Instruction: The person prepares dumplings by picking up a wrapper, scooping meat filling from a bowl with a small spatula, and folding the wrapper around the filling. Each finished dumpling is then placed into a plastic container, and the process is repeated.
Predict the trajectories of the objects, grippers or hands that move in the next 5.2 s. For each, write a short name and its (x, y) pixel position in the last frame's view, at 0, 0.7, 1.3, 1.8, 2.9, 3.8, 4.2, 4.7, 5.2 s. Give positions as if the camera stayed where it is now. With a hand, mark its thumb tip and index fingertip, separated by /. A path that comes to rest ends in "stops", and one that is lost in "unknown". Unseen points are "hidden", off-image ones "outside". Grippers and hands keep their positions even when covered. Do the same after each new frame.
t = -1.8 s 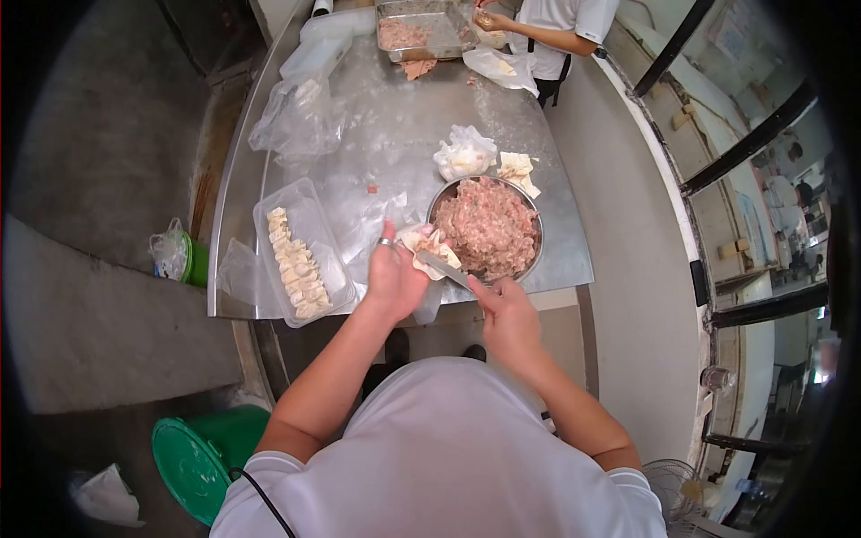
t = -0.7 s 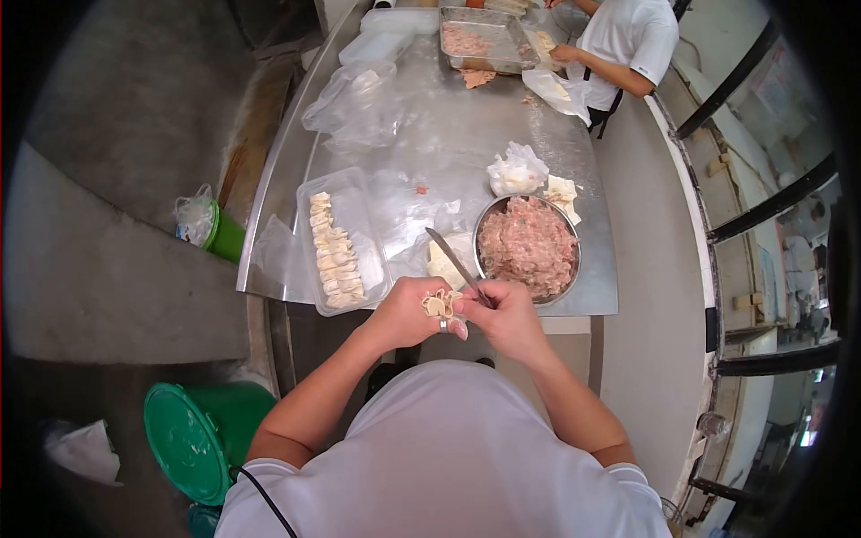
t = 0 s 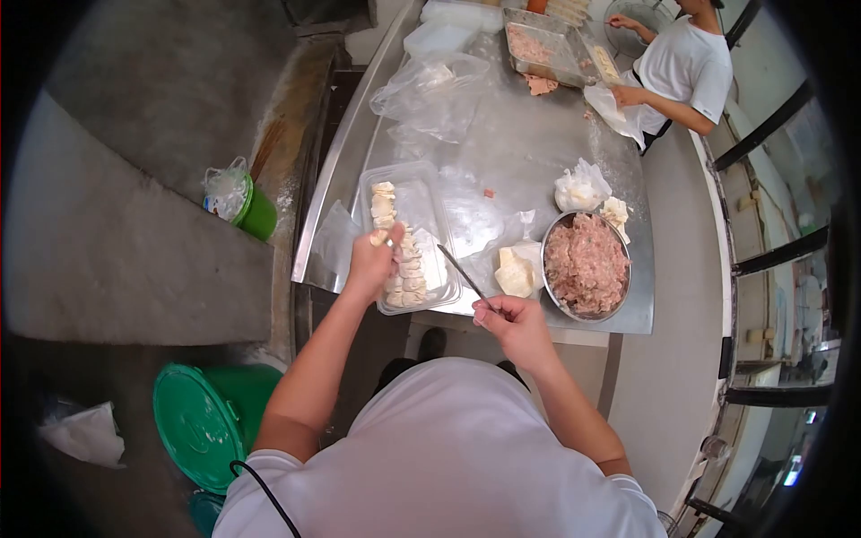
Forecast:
small metal spatula: (467, 278) (470, 270) (477, 269) (519, 274) (605, 306) (587, 312) (585, 312) (584, 310) (591, 310)
dumpling wrapper with filling: (381, 238) (401, 209) (401, 211) hidden hidden hidden hidden hidden hidden
dumpling wrapper with filling: hidden hidden hidden (520, 270) hidden (524, 291) (521, 297) (567, 290) (564, 288)
left hand: (398, 228)/(402, 248) (402, 217)/(393, 209) (399, 213)/(396, 206) (412, 193)/(409, 189) (541, 285)/(535, 271) (501, 269)/(516, 266) (500, 273)/(518, 270) (545, 270)/(565, 271) (539, 267)/(557, 266)
right hand: (479, 311)/(474, 311) (476, 299)/(472, 300) (483, 300)/(478, 299) (520, 305)/(515, 303) (605, 333)/(599, 335) (598, 320)/(594, 306) (597, 323)/(588, 313) (600, 339)/(597, 316) (601, 339)/(599, 310)

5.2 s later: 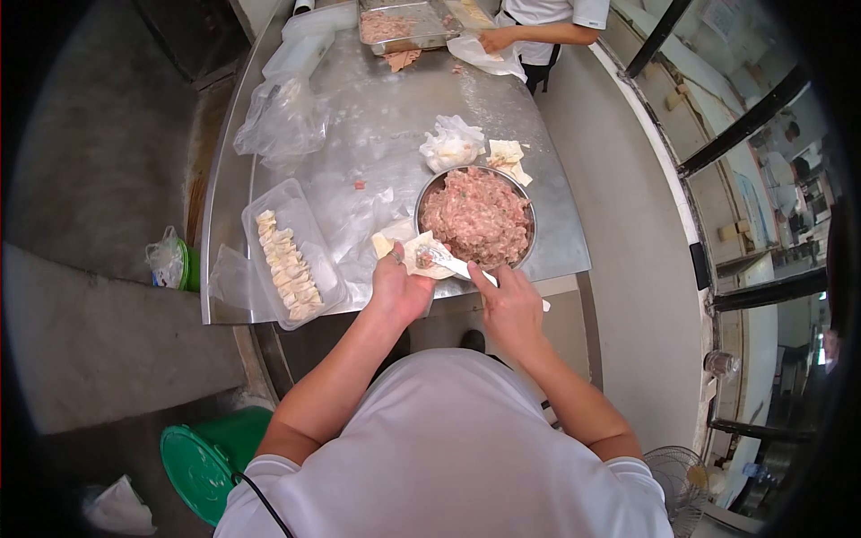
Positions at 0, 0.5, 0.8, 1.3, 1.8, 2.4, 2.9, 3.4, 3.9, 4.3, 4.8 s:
small metal spatula: (465, 270) (474, 256) (482, 268) (472, 272) (463, 286) (438, 282) (406, 281) (411, 268) (392, 241) (361, 254) (357, 257)
dumpling wrapper with filling: (426, 257) (392, 247) (384, 257) (409, 288) (417, 271) (405, 263) (371, 265) (388, 284) (328, 280) (252, 236) (271, 220)
left hand: (397, 244)/(422, 235) (364, 237)/(388, 224) (354, 243)/(383, 235) (389, 271)/(409, 266) (394, 250)/(420, 245) (374, 234)/(407, 229) (394, 281)/(389, 258) (423, 302)/(408, 287) (356, 269)/(362, 286) (270, 225)/(274, 240) (274, 226)/(269, 223)
right hand: (492, 297)/(473, 268) (505, 284)/(491, 262) (506, 287)/(497, 272) (491, 281)/(484, 271) (502, 316)/(481, 289) (476, 309)/(455, 283) (446, 305)/(424, 286) (427, 294)/(424, 284) (393, 281)/(392, 281) (365, 287)/(366, 289) (357, 289)/(360, 291)

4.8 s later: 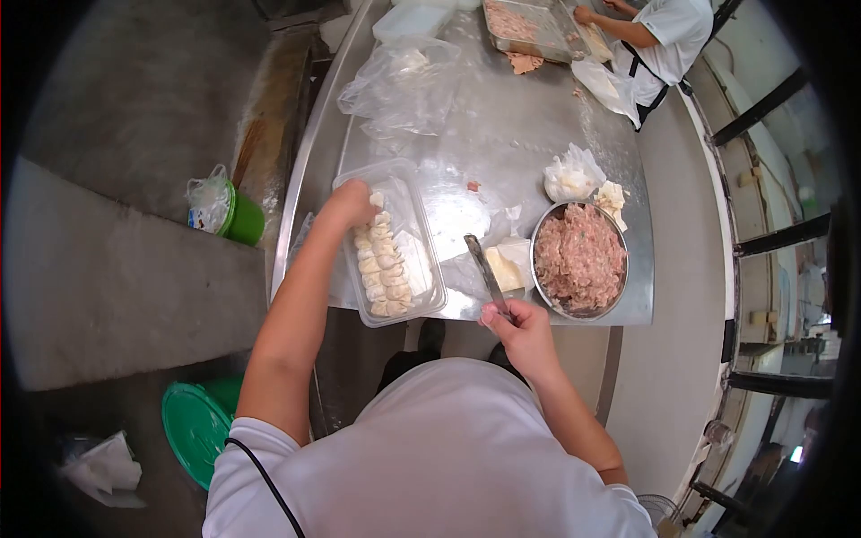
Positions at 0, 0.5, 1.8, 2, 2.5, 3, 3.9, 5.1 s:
small metal spatula: (490, 278) (496, 274) (591, 304) (594, 307) (589, 309) (620, 308) (594, 324) (590, 317)
dumpling wrapper with filling: (504, 269) (504, 269) hidden hidden (516, 279) (492, 265) (527, 315) (526, 311)
left hand: (374, 207)/(366, 201) (377, 209)/(373, 199) (523, 289)/(525, 280) (521, 283)/(522, 276) (499, 267)/(502, 269) (467, 244)/(480, 236) (499, 288)/(514, 282) (500, 284)/(517, 278)
right hand: (485, 313)/(483, 314) (491, 311)/(489, 311) (585, 333)/(578, 341) (587, 337)/(581, 342) (583, 338)/(577, 349) (637, 335)/(631, 320) (613, 345)/(602, 330) (607, 330)/(601, 324)

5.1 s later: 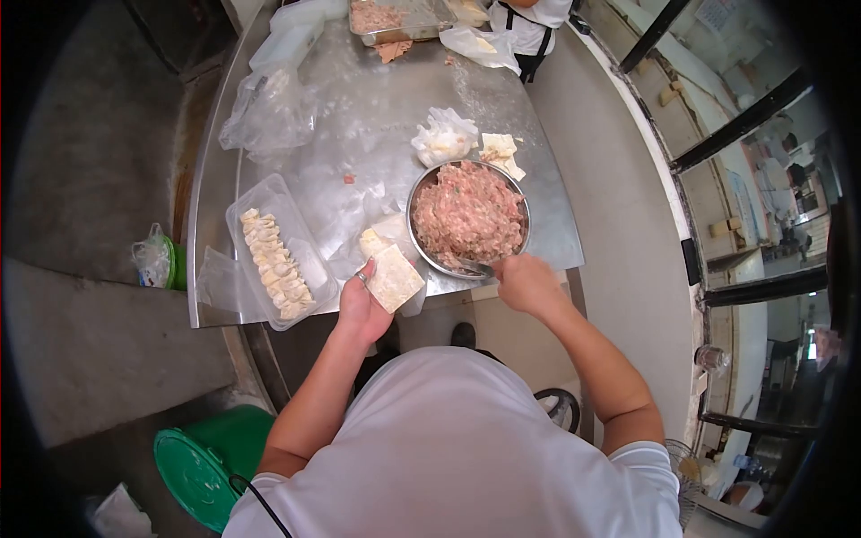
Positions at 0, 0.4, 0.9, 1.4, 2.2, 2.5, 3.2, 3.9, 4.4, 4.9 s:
small metal spatula: (486, 270) (478, 271) (469, 278) (436, 271) (432, 267) (423, 266) (411, 281) (387, 246) (383, 245) (357, 253)
dumpling wrapper with filling: (393, 278) (411, 272) (416, 251) (407, 250) (396, 239) (397, 242) (374, 268) (378, 291) (261, 246) (252, 202)
left hand: (369, 260)/(391, 251) (389, 253)/(415, 247) (389, 237)/(413, 228) (372, 233)/(395, 225) (360, 223)/(389, 216) (357, 223)/(387, 215) (386, 283)/(381, 263) (402, 304)/(388, 296) (267, 224)/(280, 243) (254, 208)/(250, 205)
right hand: (508, 279)/(502, 275) (490, 286)/(478, 271) (502, 315)/(487, 285) (474, 305)/(452, 277) (474, 300)/(453, 273) (462, 296)/(442, 271) (461, 299)/(435, 280) (394, 284)/(392, 281) (393, 284)/(391, 284) (366, 283)/(367, 287)

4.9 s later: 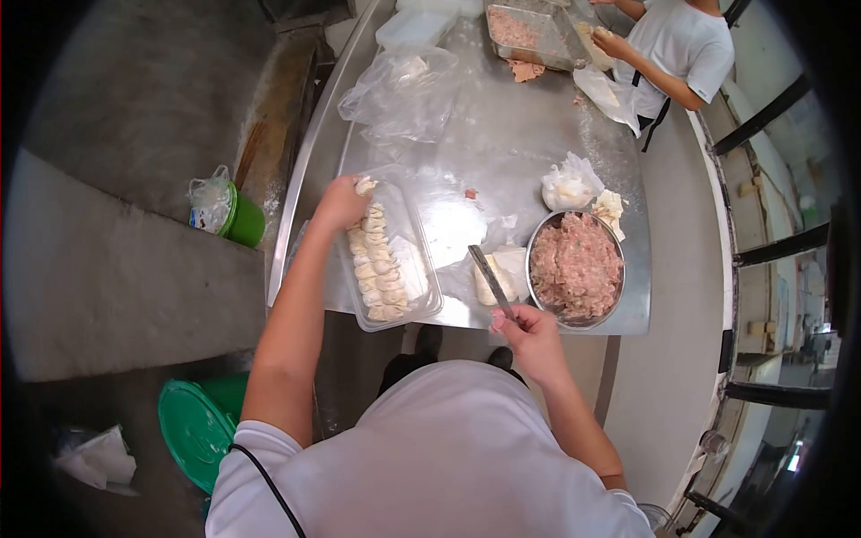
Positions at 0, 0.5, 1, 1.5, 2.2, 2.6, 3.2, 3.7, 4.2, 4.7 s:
small metal spatula: (492, 285) (482, 283) (482, 283) (492, 290) (482, 305) (488, 294) (450, 296) (447, 294) (452, 290) (457, 283)
clear plastic dumpling container: (387, 249) (387, 249) (387, 249) (387, 249) (385, 251) (390, 250) (397, 260) (400, 256) stops
dumpling wrapper with filling: (365, 186) (369, 196) (365, 198) (353, 202) (353, 202) (353, 202) hidden hidden hidden hidden
left hand: (370, 195)/(363, 189) (368, 199)/(361, 192) (366, 207)/(362, 194) (374, 252)/(368, 239) (368, 280)/(362, 261) (357, 286)/(343, 255) (392, 314)/(401, 304) (390, 281)/(396, 267) (382, 203)/(382, 196) (375, 213)/(382, 206)
right hand: (495, 318)/(493, 320) (483, 316)/(481, 323) (486, 314)/(484, 324) (495, 322)/(494, 334) (488, 337)/(486, 342) (492, 328)/(483, 329) (455, 324)/(454, 332) (458, 320)/(459, 327) (462, 315)/(470, 316) (462, 308)/(469, 303)

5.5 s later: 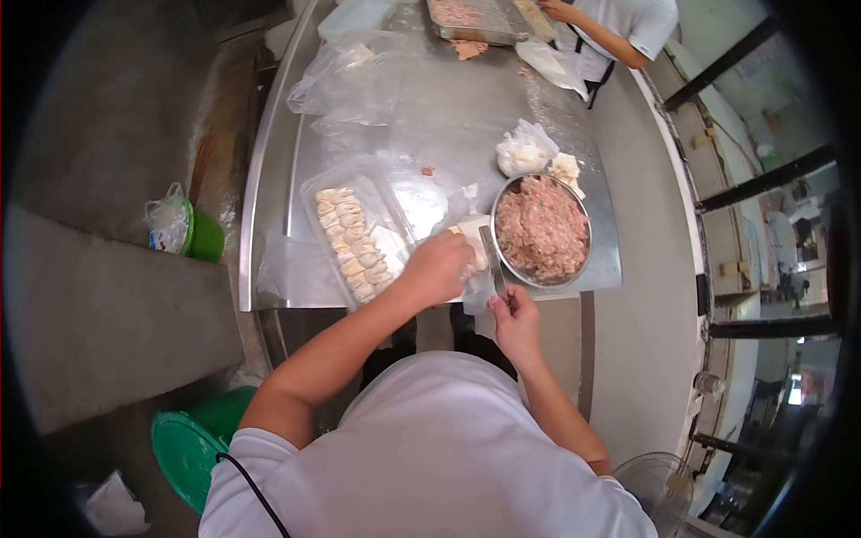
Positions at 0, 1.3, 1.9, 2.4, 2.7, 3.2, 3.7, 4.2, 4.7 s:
small metal spatula: (495, 268) (555, 279) (556, 284) (549, 285) (529, 279) (507, 281) (481, 270) (488, 249) (499, 257)
dumpling wrapper with filling: hidden (459, 275) (474, 275) (481, 255) (492, 256) (449, 263) (460, 292) (353, 241) (331, 180)
left hand: (463, 276)/(465, 265) (460, 261)/(475, 253) (471, 257)/(488, 252) (471, 239)/(484, 233) (483, 234)/(504, 230) (482, 288)/(475, 267) (496, 315)/(478, 299) (379, 223)/(386, 243) (342, 191)/(332, 181)
right hand: (493, 297)/(496, 292) (576, 289)/(569, 287) (572, 301)/(561, 288) (573, 318)/(565, 291) (558, 308)/(546, 285) (544, 303)/(522, 288) (494, 299)/(490, 294) (491, 286)/(487, 286) (501, 291)/(496, 296)

